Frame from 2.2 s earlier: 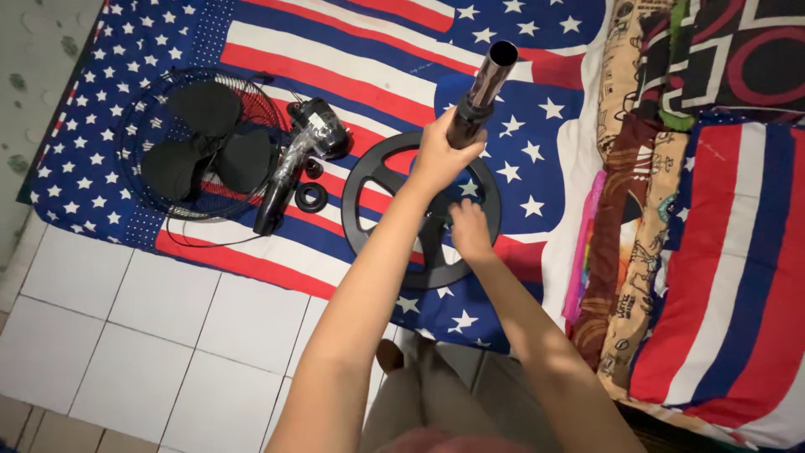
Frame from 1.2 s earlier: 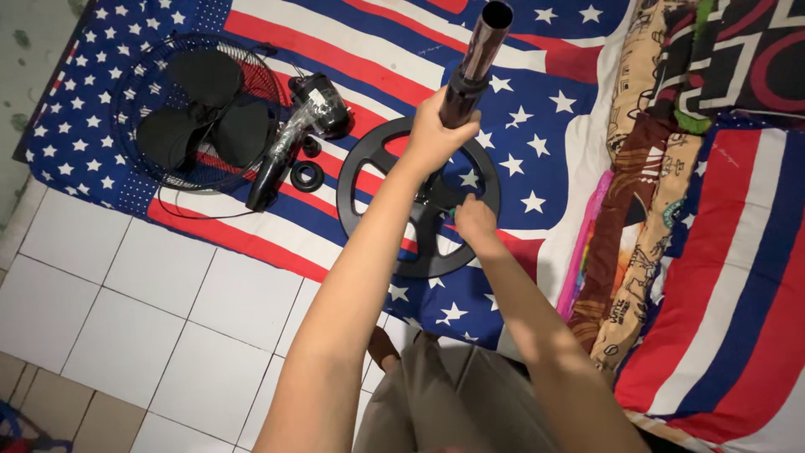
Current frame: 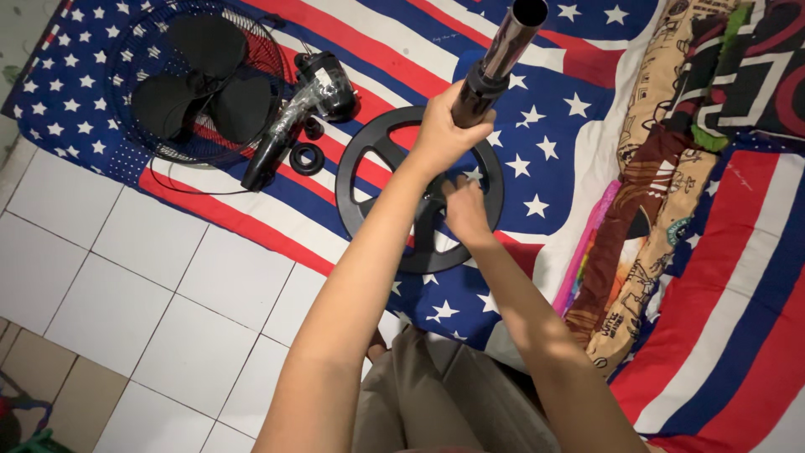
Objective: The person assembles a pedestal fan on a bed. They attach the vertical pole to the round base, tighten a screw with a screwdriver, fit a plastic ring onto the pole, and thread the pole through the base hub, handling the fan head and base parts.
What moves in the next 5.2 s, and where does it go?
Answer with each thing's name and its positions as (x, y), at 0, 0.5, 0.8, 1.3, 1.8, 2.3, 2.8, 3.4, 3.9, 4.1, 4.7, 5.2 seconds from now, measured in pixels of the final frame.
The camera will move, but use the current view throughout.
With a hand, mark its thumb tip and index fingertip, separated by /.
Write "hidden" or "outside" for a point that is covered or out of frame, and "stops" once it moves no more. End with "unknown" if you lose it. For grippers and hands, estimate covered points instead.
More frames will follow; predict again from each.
green-handled screwdriver: hidden hidden hidden hidden hidden hidden hidden hidden hidden hidden (451, 197) (529, 252)
left hand: (493, 123)/(490, 91) (493, 124)/(491, 94) (494, 125)/(491, 92) (495, 123)/(492, 92) (496, 123)/(493, 91) (496, 125)/(493, 90) (495, 126)/(492, 90) (495, 125)/(493, 91) (495, 125)/(492, 91) (495, 125)/(493, 91) (497, 124)/(494, 90) (484, 135)/(474, 95)
right hand: (447, 198)/(445, 181) (445, 206)/(446, 181) (443, 199)/(452, 193) (440, 190)/(453, 186) (446, 189)/(454, 188) (444, 181)/(456, 169) (433, 181)/(447, 162) (442, 181)/(446, 166) (442, 185)/(439, 169) (434, 193)/(447, 171) (456, 196)/(447, 185) (541, 246)/(532, 244)

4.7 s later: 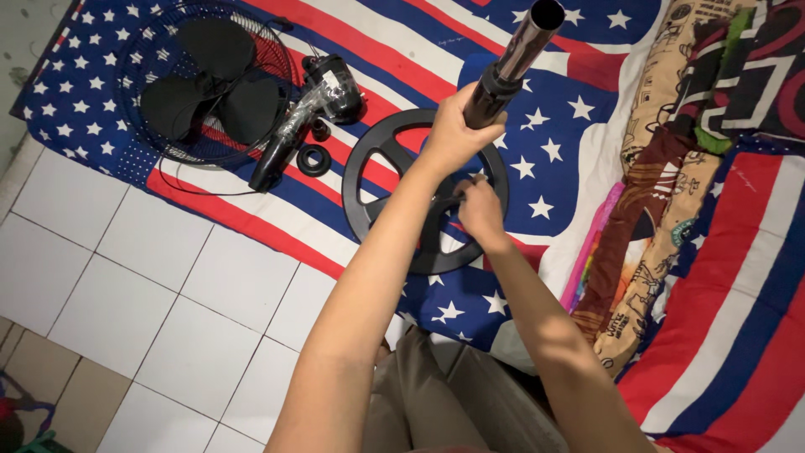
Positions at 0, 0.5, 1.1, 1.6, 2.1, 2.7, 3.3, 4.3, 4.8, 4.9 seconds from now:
black fan stand (pole with round spoked base): (436, 181) (439, 179) (444, 176) (514, 183) (553, 156) (508, 158) (485, 131) (456, 125) (471, 129) (468, 131)
green-handled screwdriver: (458, 198) (534, 253) hidden hidden hidden hidden hidden hidden hidden hidden
left hand: (505, 125)/(502, 92) (492, 136)/(483, 97) (439, 106)/(430, 114) (307, 96)/(319, 108) (440, 182)/(464, 188) (467, 166)/(497, 163) (465, 202)/(485, 181) (442, 151)/(469, 153) (454, 158)/(476, 160) (451, 163)/(472, 165)
right hand: (462, 196)/(454, 185) (547, 247)/(537, 245) (531, 227)/(529, 225) (609, 236)/(626, 204) (516, 312)/(547, 255) (431, 322)/(418, 271) (401, 328)/(367, 277) (454, 144)/(471, 146) (466, 145)/(478, 151) (464, 153)/(475, 152)

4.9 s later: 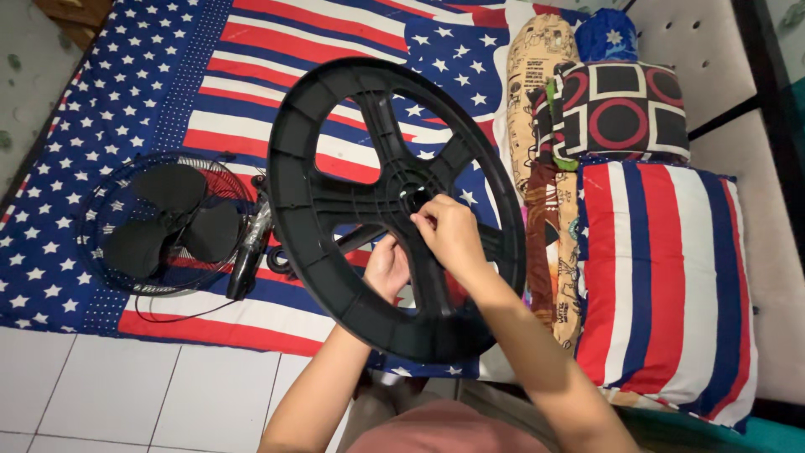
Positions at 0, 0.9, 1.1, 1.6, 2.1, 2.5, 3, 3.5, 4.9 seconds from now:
black fan stand (pole with round spoked base): (407, 201) (388, 216) (387, 217) (384, 216) (382, 214) stops
left hand: (402, 227)/(418, 224) (378, 235)/(391, 230) (385, 242)/(380, 226) (382, 254)/(382, 236) (372, 254)/(375, 236) (378, 246)/(378, 228) (382, 234)/(381, 216) (377, 228)/(378, 213) (365, 228)/(372, 210)
right hand: (414, 216)/(421, 215) (395, 231)/(393, 221) (392, 232)/(390, 222) (390, 227)/(388, 218) (389, 227)/(386, 217) (391, 224)/(387, 214) (390, 221)/(387, 211) (391, 221)/(387, 209) (401, 216)/(386, 209)

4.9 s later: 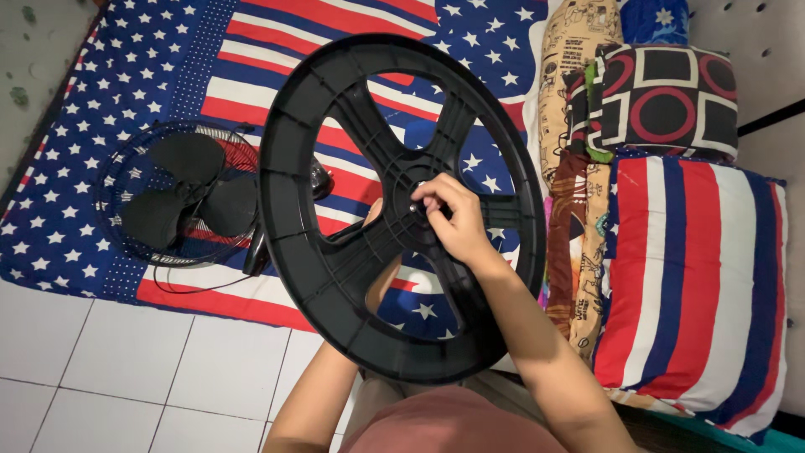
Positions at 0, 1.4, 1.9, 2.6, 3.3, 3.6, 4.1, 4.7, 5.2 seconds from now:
left hand: (396, 219)/(401, 199) (383, 234)/(390, 209) (383, 205)/(392, 211) (373, 201)/(390, 210) stops
right hand: (431, 207)/(417, 200) (425, 202)/(413, 197) (423, 208)/(413, 198) (416, 213)/(411, 201) (422, 209)/(410, 203) (422, 211)/(412, 209) (406, 217)/(413, 207) (410, 217)/(411, 201) (414, 214)/(414, 202)

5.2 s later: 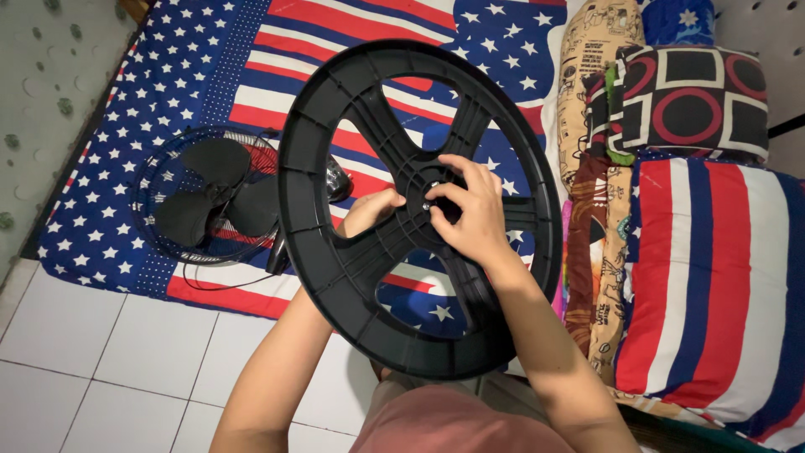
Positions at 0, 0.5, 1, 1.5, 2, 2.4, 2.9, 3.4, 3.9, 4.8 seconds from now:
black fan stand (pole with round spoked base): (425, 200) (425, 201) (428, 203) (428, 203) (449, 209) (476, 218) (493, 216) (421, 214) (440, 229) (449, 207)
left hand: (396, 197)/(409, 208) (395, 198)/(408, 209) (397, 199)/(411, 209) (398, 199)/(411, 210) (423, 204)/(433, 213) (467, 227)/(461, 225) (484, 222)/(482, 219) (434, 209)/(423, 210) (443, 204)/(449, 206) (444, 210)/(440, 205)
right hand: (433, 212)/(433, 200) (429, 213)/(432, 202) (430, 213)/(433, 203) (432, 215)/(433, 204) (452, 224)/(454, 210) (484, 226)/(485, 215) (506, 223)/(504, 213) (440, 215)/(434, 205) (448, 222)/(443, 215) (451, 209)/(455, 208)

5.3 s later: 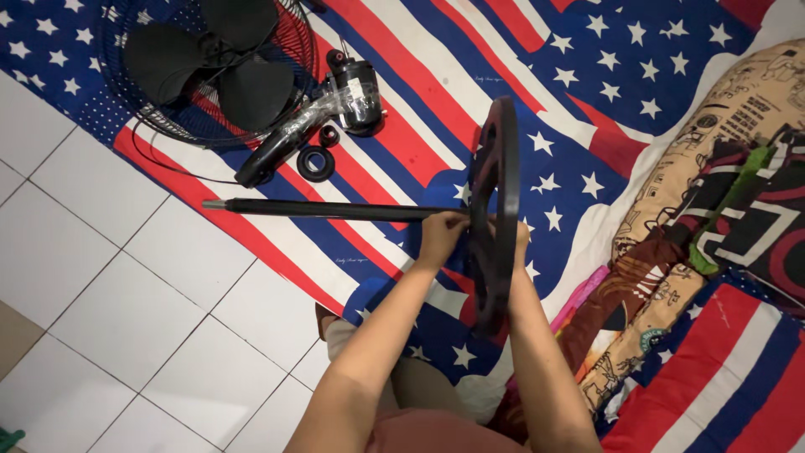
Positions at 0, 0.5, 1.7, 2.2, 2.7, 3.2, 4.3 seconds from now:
black fan stand (pole with round spoked base): (478, 216) (472, 219) (460, 220) (459, 217) (458, 217) (459, 216) (470, 216)
left hand: (471, 217)/(469, 210) (466, 216)/(467, 210) (452, 214)/(456, 210) (445, 213)/(452, 209) (445, 214)/(451, 212) (447, 213)/(454, 210) (466, 213)/(468, 210)
right hand: (482, 218)/(484, 220) (482, 210)/(481, 214) (476, 223)/(476, 213) (473, 223)/(470, 210) (468, 225)/(471, 213) (468, 221)/(469, 210) (474, 224)/(475, 213)

